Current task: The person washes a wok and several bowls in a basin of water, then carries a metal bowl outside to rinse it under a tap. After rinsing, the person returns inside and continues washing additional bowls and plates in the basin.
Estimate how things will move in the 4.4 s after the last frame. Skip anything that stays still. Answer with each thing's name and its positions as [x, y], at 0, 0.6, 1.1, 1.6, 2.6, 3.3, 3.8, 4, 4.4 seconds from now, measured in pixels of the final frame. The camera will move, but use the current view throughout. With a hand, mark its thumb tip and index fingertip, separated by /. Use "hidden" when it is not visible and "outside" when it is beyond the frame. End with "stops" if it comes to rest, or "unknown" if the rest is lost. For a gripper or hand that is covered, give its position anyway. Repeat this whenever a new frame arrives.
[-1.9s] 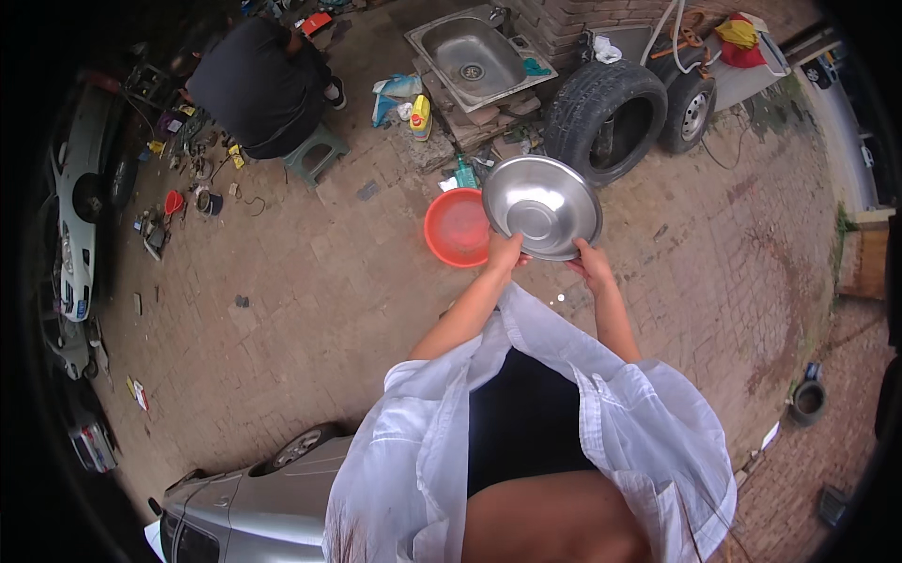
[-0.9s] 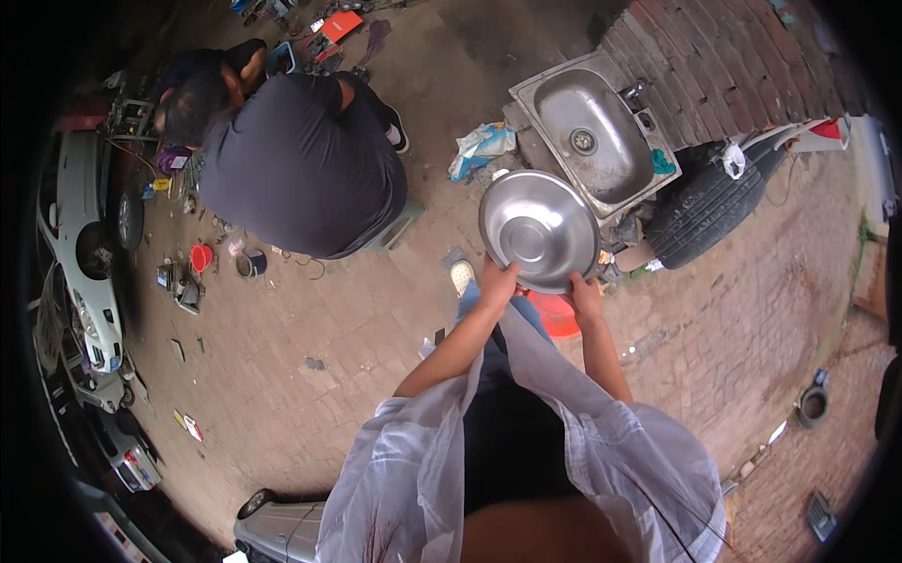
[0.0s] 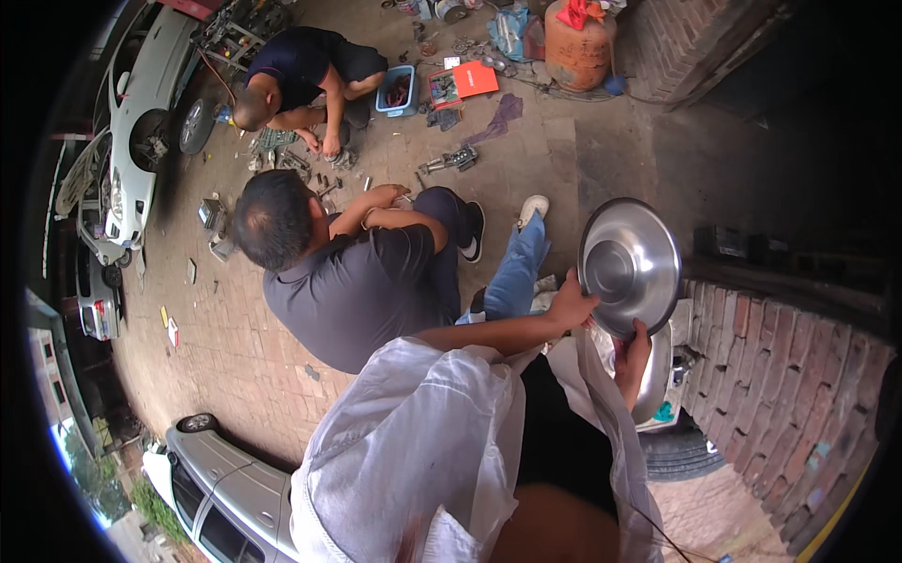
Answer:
stainless steel basin: [629, 267] [654, 96] [579, 53] [569, 235] [644, 350] [654, 349] [622, 344] [623, 342] [600, 354]
left hand: [593, 297]/[582, 276] [637, 109]/[616, 100] [607, 85]/[592, 91] [625, 283]/[622, 297] [679, 374]/[681, 374] [681, 375]/[680, 377] [680, 369]/[674, 377] [677, 370]/[675, 377] [676, 362]/[675, 375]
right hand: [637, 321]/[630, 316] [680, 151]/[680, 151] [628, 58]/[617, 58] [591, 191]/[584, 192] [642, 324]/[627, 323] [653, 323]/[637, 321] [615, 313]/[599, 315] [619, 312]/[604, 311] [595, 323]/[583, 328]

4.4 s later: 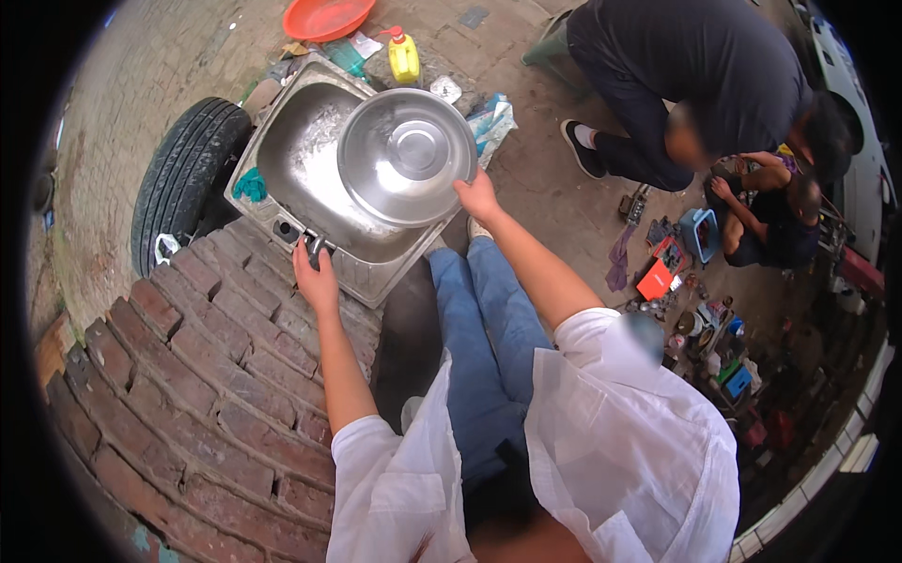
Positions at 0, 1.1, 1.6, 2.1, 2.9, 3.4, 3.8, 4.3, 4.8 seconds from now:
stainless steel basin: [407, 156] [370, 162] [382, 161] [362, 158] [335, 184] [333, 182] [363, 188] [351, 169] [362, 196]
left hand: [322, 251]/[302, 238] [356, 170]/[351, 174] [363, 184]/[362, 189] [371, 200]/[366, 200] [345, 241]/[301, 234] [353, 237]/[307, 240] [359, 236]/[324, 230] [321, 214]/[306, 216] [303, 230]/[300, 217]
right hand: [455, 182]/[457, 164] [395, 160]/[399, 126] [429, 161]/[422, 135] [391, 132]/[395, 127] [361, 171]/[383, 156] [357, 171]/[378, 167] [367, 169]/[376, 160] [385, 205]/[381, 203] [406, 214]/[414, 191]

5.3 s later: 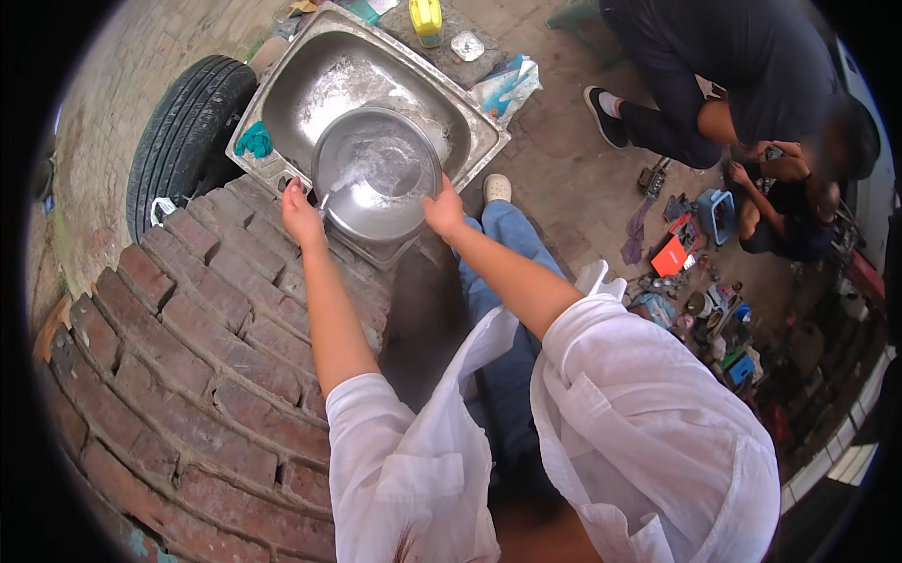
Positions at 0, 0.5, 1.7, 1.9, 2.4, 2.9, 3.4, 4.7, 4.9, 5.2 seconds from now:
stainless steel basin: [376, 175] [374, 181] [373, 184] [371, 187] [376, 184] [382, 182] [385, 173] [387, 165] stops
left hand: [294, 186]/[297, 177] [292, 175]/[306, 172] [277, 187]/[298, 178] [275, 188]/[296, 179] [283, 188]/[303, 179] [291, 186]/[308, 176] [291, 181]/[311, 172] [280, 183]/[311, 170] stops
right hand: [425, 198]/[436, 167] [422, 212]/[441, 178] [420, 216]/[436, 179] [418, 218]/[432, 182] [426, 213]/[440, 179] [435, 208]/[440, 179] [440, 192]/[441, 170] [442, 178]/[442, 157] stops

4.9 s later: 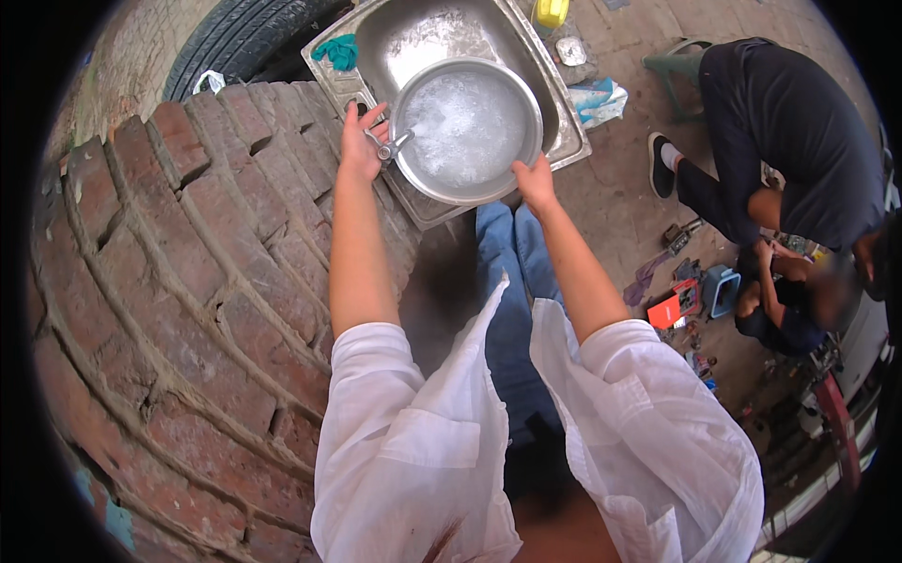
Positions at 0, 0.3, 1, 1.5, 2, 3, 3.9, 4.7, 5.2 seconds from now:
stainless steel basin: [465, 131] [469, 131] [472, 134] [509, 130] [525, 282] [323, 475] [289, 503] [365, 507] [404, 495]
chrome tap handle: [381, 146] [382, 148] [396, 153] [401, 140] [370, 208] hidden hidden hidden hidden
left hand: [351, 104]/[387, 105] [351, 110]/[387, 109] [411, 99]/[403, 104] [423, 141]/[388, 136] [535, 316]/[526, 304] [352, 452]/[350, 446] [303, 487]/[304, 481] [367, 495]/[367, 493] [401, 483]/[405, 481]
right hand: [515, 165]/[518, 146] [518, 167]/[521, 149] [519, 168]/[519, 153] [559, 161]/[557, 151] [593, 264]/[586, 247] [331, 444]/[325, 429] [276, 476]/[274, 472] [345, 500]/[346, 498] [373, 493]/[373, 490]

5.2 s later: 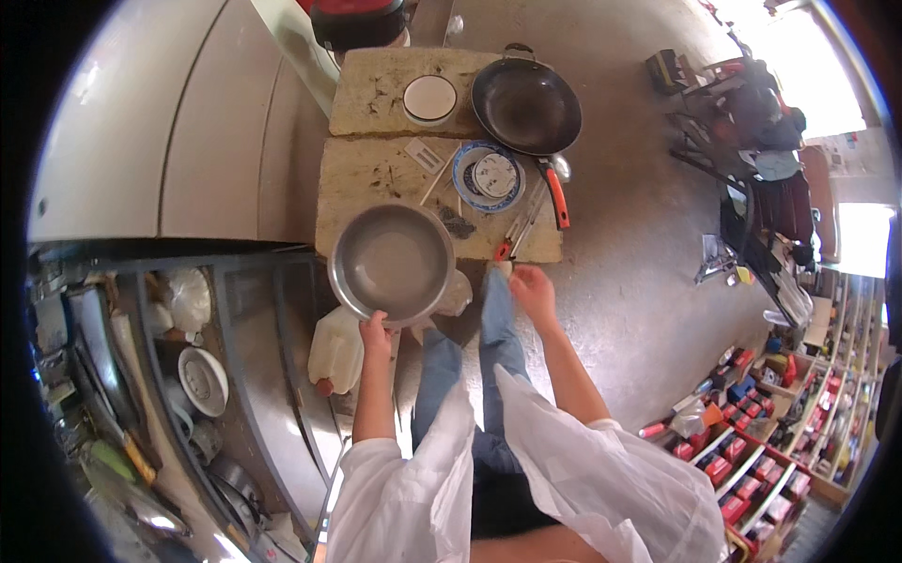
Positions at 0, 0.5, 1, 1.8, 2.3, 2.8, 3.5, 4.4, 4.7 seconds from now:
stainless steel basin: [392, 265] [379, 221] [382, 207] stops
blue-and-white patterned bowl: [488, 177] [488, 177] [483, 173] [457, 160] [367, 209] [376, 207] [374, 220] [362, 222] [378, 221]
small white floral bowl: [493, 175] [492, 178] [494, 190] [507, 207] [490, 192] [482, 184] stops
left hand: [383, 313]/[376, 305] [383, 274]/[380, 274] [467, 224]/[462, 229] [424, 199]/[421, 190] [375, 250]/[357, 246] [378, 241]/[369, 237] [385, 255]/[372, 251] [386, 260]/[356, 260] [382, 250]/[370, 251]
right hand: [512, 279]/[516, 271] [506, 192]/[520, 189] [511, 204]/[518, 206] [519, 221]/[525, 223] [504, 198]/[508, 197] [406, 200]/[409, 178] [403, 216]/[413, 201] [402, 215]/[404, 209] [405, 211]/[412, 196]

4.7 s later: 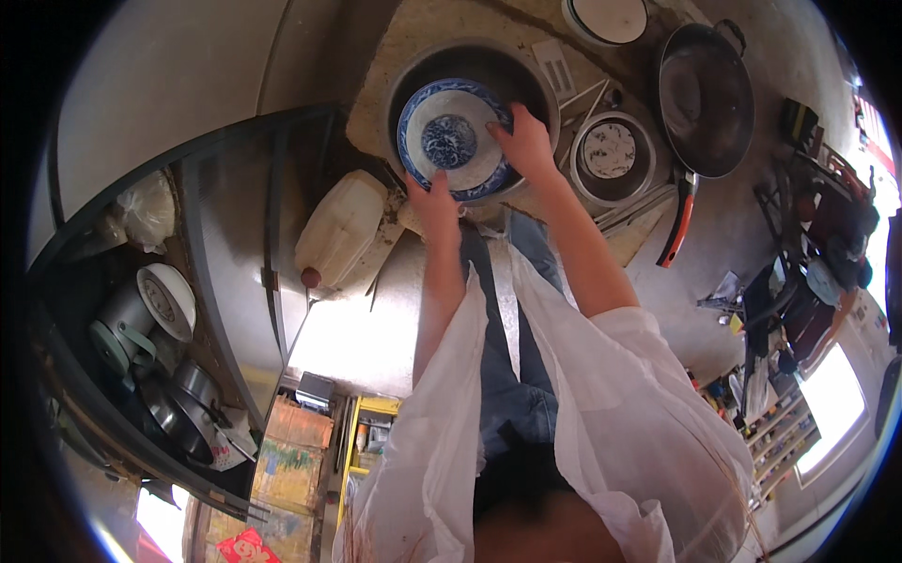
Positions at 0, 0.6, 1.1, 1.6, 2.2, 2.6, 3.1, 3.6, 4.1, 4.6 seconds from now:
blue-and-white patterned bowl: [455, 139] [472, 142] [492, 129] [477, 121] [483, 117] [471, 128] [459, 135] [476, 143] [482, 136] [464, 119]
left hand: [441, 172]/[422, 161] [445, 176]/[435, 160] [483, 177]/[481, 159] [516, 141]/[508, 109] [522, 142]/[514, 110] [474, 151]/[475, 140] [456, 149]/[457, 134] [476, 174]/[476, 157] [478, 172]/[477, 155] [470, 163]/[470, 146]
right hand: [492, 127]/[509, 109] [510, 116]/[512, 108] [529, 122]/[536, 101] [516, 109]/[521, 93] [524, 108]/[527, 90] [518, 107]/[503, 106] [491, 87]/[471, 88] [461, 78]/[474, 93] [486, 76]/[468, 84] [463, 146]/[463, 115]

